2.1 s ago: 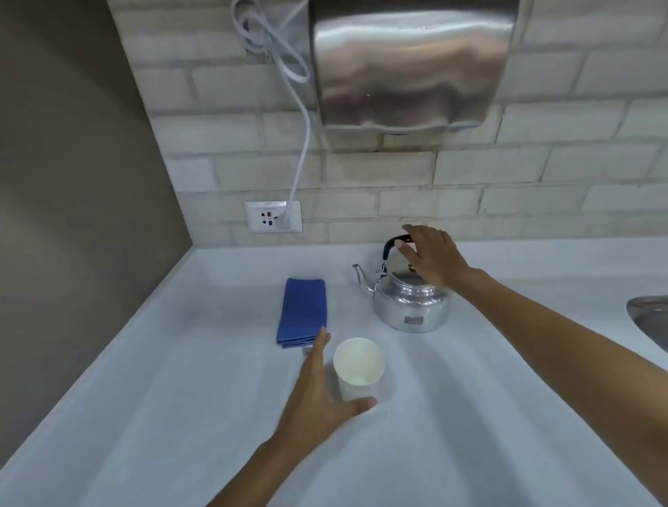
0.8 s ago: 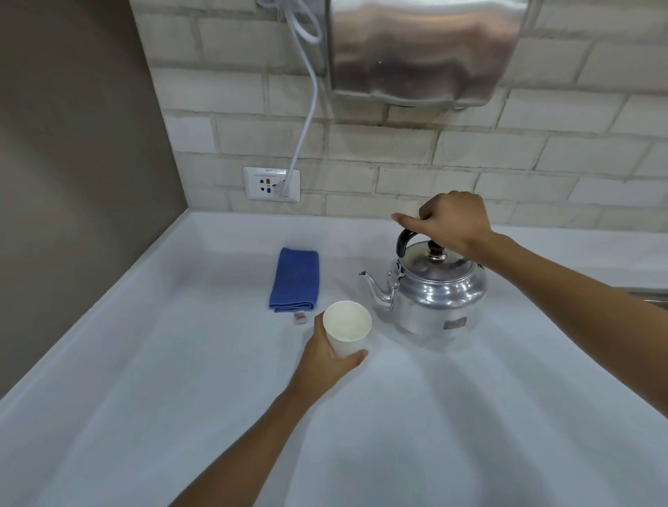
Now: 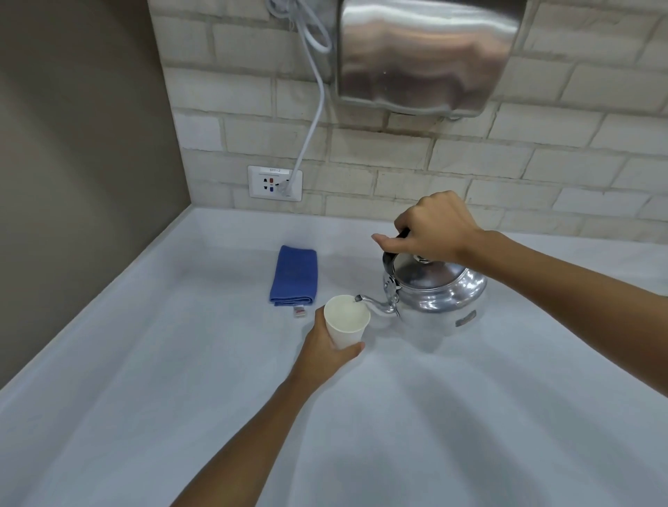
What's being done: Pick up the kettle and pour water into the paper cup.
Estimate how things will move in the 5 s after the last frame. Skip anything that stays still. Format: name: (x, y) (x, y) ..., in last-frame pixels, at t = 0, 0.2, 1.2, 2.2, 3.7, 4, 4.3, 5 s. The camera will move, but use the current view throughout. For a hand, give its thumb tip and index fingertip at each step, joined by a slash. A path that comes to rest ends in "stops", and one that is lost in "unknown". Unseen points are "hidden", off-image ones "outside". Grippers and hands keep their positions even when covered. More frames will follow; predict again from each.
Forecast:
silver kettle with black handle: (436, 292) (436, 289) (446, 280) (452, 277) stops
right hand: (376, 233)/(422, 238) (373, 234)/(415, 237) (379, 229)/(426, 229) (383, 226)/(430, 225) (389, 221)/(435, 222) stops

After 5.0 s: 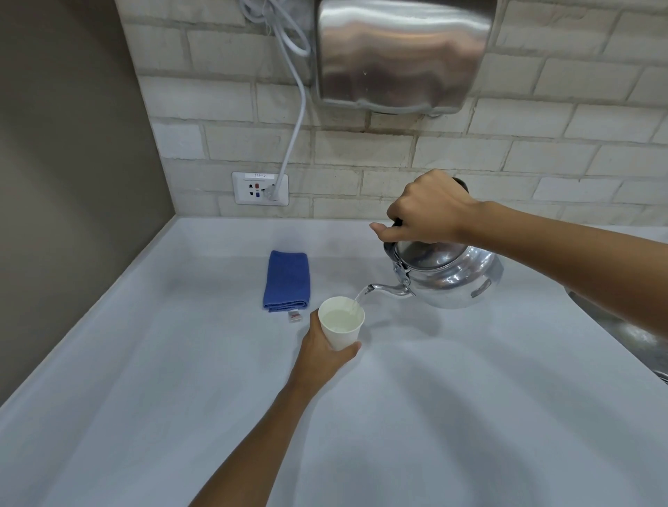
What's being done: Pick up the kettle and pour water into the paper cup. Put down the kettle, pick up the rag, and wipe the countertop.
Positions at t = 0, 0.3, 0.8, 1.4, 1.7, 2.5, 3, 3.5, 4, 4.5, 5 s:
silver kettle with black handle: (448, 269) (445, 269) (430, 287) (394, 273) (384, 272) stops
folded blue rag: (287, 280) (287, 280) (287, 280) (287, 280) (287, 280) (287, 280) (290, 279) (299, 289) (272, 337) (276, 363) (265, 386)
left hand: (363, 345)/(331, 309) (363, 344)/(331, 308) (364, 343)/(330, 306) (363, 344)/(330, 308) (362, 345)/(331, 308) (330, 375)/(309, 313) (290, 272)/(285, 258) (314, 276)/(308, 260) (292, 329)/(303, 306) (297, 347)/(290, 320) (290, 366)/(275, 338)
right hand: (378, 218)/(423, 217) (375, 219)/(420, 218) (384, 223)/(425, 231) (384, 199)/(406, 216) (373, 203)/(394, 217) (389, 278)/(397, 257) (385, 336)/(400, 312) (384, 336)/(400, 308) (384, 338)/(397, 312) stops

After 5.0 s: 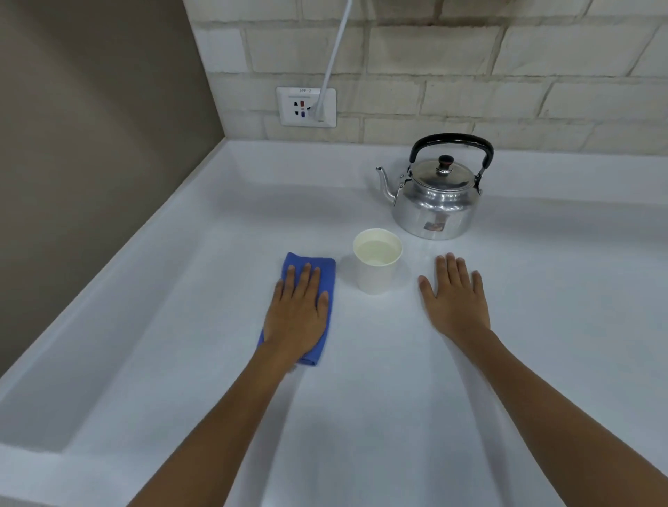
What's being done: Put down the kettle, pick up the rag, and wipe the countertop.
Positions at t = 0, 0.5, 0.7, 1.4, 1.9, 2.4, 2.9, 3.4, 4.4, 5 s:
folded blue rag: (300, 307) (308, 337) (360, 380) (382, 367) (381, 365) (453, 335) (464, 326) (426, 278) (476, 348) (420, 362)
left hand: (323, 293)/(312, 265) (333, 316)/(317, 283) (389, 361)/(375, 326) (401, 340)/(383, 299) (316, 292)/(304, 265) stops
right hand: (425, 280)/(445, 256) (425, 281)/(444, 257) (425, 281)/(445, 257) (436, 276)/(449, 256) (346, 343)/(372, 304) (434, 315)/(448, 283) (443, 313)/(455, 280) (402, 268)/(395, 242) (456, 333)/(456, 298) (394, 340)/(407, 303)

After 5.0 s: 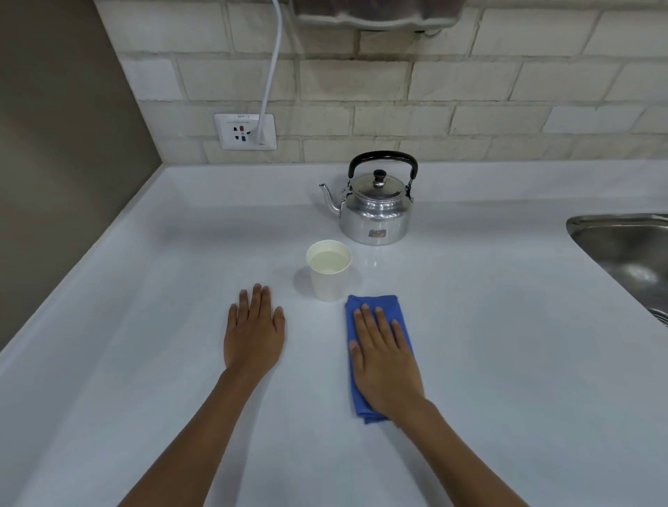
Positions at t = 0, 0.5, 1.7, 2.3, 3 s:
folded blue rag: (379, 355) (381, 359) (275, 333) (295, 269) (286, 235)
left hand: (275, 309)/(261, 285) (389, 331)/(375, 298) (292, 318)/(288, 287) (309, 261)/(313, 237) (299, 223)/(298, 208)
right hand: (354, 340)/(361, 305) (419, 282)/(414, 264) (402, 293)/(405, 268) (400, 291)/(403, 265) (400, 290)/(404, 262)

